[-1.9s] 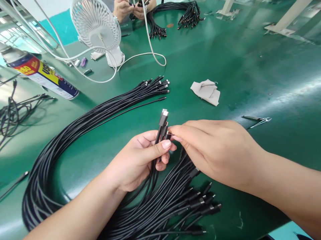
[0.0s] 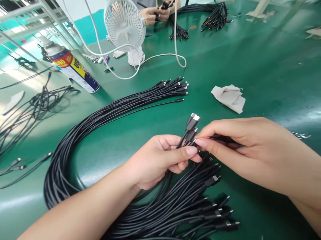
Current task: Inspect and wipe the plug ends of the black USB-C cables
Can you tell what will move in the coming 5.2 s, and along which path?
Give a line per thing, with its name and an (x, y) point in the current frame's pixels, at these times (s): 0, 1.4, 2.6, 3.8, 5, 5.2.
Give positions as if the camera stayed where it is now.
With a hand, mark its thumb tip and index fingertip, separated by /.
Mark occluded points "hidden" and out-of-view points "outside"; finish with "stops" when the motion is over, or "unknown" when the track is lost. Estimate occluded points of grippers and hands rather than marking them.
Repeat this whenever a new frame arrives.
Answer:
small bunch of black USB-C cables: (170, 175) (173, 160) (173, 162) stops
thin black pointed tool: (223, 139) (197, 136) hidden hidden hidden hidden
left hand: (203, 149)/(200, 155) (194, 139)/(195, 145) (196, 143)/(195, 147) (200, 143)/(195, 146) stops
right hand: (200, 139)/(200, 152) (206, 138)/(194, 140) (207, 141)/(193, 138) (209, 141)/(196, 144) (209, 142)/(193, 136) (209, 141)/(194, 138)

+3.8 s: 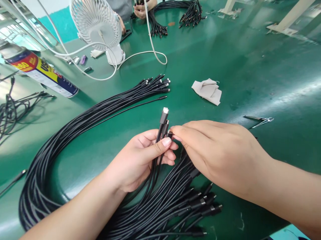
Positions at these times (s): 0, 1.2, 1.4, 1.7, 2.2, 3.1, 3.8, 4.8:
small bunch of black USB-C cables: (155, 163) (155, 162) (155, 162) (156, 163) (155, 162) (153, 162) (149, 159) (152, 171)
thin black pointed tool: hidden hidden hidden hidden hidden (197, 134) (196, 128) (201, 130)
left hand: (179, 140)/(175, 144) (178, 140)/(176, 143) (179, 139)/(176, 143) (180, 141)/(176, 144) (178, 139)/(176, 143) (176, 136)/(176, 140) (170, 132)/(173, 133) (182, 144)/(181, 151)
right hand: (188, 136)/(179, 140) (189, 137)/(176, 133) (188, 137)/(176, 135) (187, 138)/(176, 135) (190, 138)/(175, 134) (182, 132)/(172, 132) (180, 128)/(169, 128) (181, 130)/(177, 139)

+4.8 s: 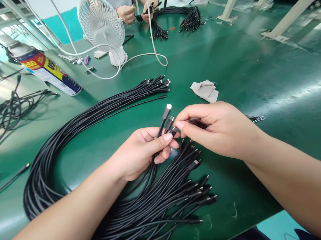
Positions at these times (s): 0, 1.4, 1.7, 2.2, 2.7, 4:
small bunch of black USB-C cables: (153, 160) (146, 157) (148, 158) (146, 164) (146, 163) (148, 166)
thin black pointed tool: (198, 124) (186, 119) (180, 128) hidden hidden hidden
left hand: (181, 136)/(179, 143) (177, 136)/(165, 129) (179, 143)/(166, 131) (181, 144)/(166, 137) (180, 139)/(165, 134) (179, 138)/(166, 134)
right hand: (180, 124)/(176, 133) (182, 120)/(176, 124) (180, 131)/(172, 131) (183, 134)/(173, 131) (182, 131)/(172, 130) (185, 132)/(171, 126)

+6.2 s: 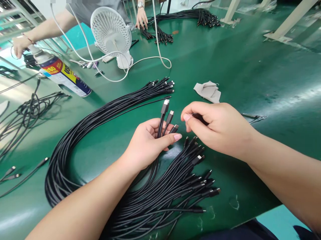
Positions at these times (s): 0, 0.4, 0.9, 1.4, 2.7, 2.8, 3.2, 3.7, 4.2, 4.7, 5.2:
small bunch of black USB-C cables: (156, 161) (155, 160) (157, 154) (161, 154) (162, 151) (163, 149) stops
thin black pointed tool: (200, 118) (199, 120) (196, 119) (203, 116) (193, 121) (195, 120) hidden hidden hidden hidden (200, 121)
left hand: (184, 140)/(175, 131) (186, 139)/(174, 131) (182, 127)/(176, 127) (184, 130)/(181, 138) (182, 130)/(185, 134) (182, 130)/(184, 134) (181, 129)/(184, 134) (184, 129)/(182, 138) (181, 129)/(182, 135) (181, 128)/(182, 134) (182, 127)/(184, 134)
right hand: (186, 118)/(184, 126) (183, 121)/(174, 116) (181, 120)/(188, 129) (183, 118)/(183, 121) (193, 123)/(185, 129) (196, 123)/(184, 127) (193, 126)/(181, 128) (191, 126)/(180, 126) (193, 125)/(180, 128) (195, 124)/(178, 122) (183, 122)/(177, 130)

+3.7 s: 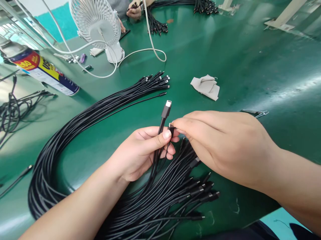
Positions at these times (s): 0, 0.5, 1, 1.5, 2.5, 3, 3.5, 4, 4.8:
thin black pointed tool: hidden hidden hidden (198, 122) (209, 107) (204, 115) (199, 120) (193, 115) (190, 92)
left hand: (180, 132)/(178, 141) (177, 132)/(177, 137) (176, 131)/(178, 136) (178, 130)/(180, 137) (175, 127)/(178, 133) (176, 128)/(178, 136) (183, 138)/(182, 141) (175, 131)/(178, 132) (173, 128)/(176, 131)
right hand: (187, 128)/(176, 128) (190, 127)/(175, 129) (193, 126)/(174, 123) (179, 123)/(173, 132) (186, 108)/(189, 117) (179, 118)/(173, 120) (171, 130)/(183, 137) (184, 118)/(180, 119) (178, 96)/(176, 99)

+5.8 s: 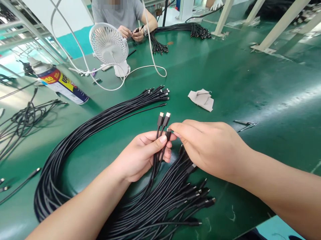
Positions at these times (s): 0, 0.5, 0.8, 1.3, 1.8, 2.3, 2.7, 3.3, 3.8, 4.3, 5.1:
thin black pointed tool: hidden hidden hidden hidden hidden hidden hidden hidden (176, 135) (187, 136) (191, 127)
left hand: (173, 137)/(175, 143) (174, 136)/(173, 144) (174, 136)/(173, 146) (173, 137)/(173, 143) (172, 138)/(173, 140) (172, 137)/(173, 141) (174, 137)/(173, 143) (174, 136)/(175, 140) (171, 135)/(175, 135) (174, 137)/(174, 143) (173, 138)/(168, 135)
right hand: (186, 134)/(174, 137) (186, 134)/(177, 138) (186, 134)/(176, 137) (184, 134)/(172, 130) (185, 136)/(171, 129) (188, 138)/(172, 129) (185, 139)/(172, 131) (186, 139)/(173, 131) (184, 139)/(173, 134) (176, 135)/(173, 136) (180, 128)/(182, 131)

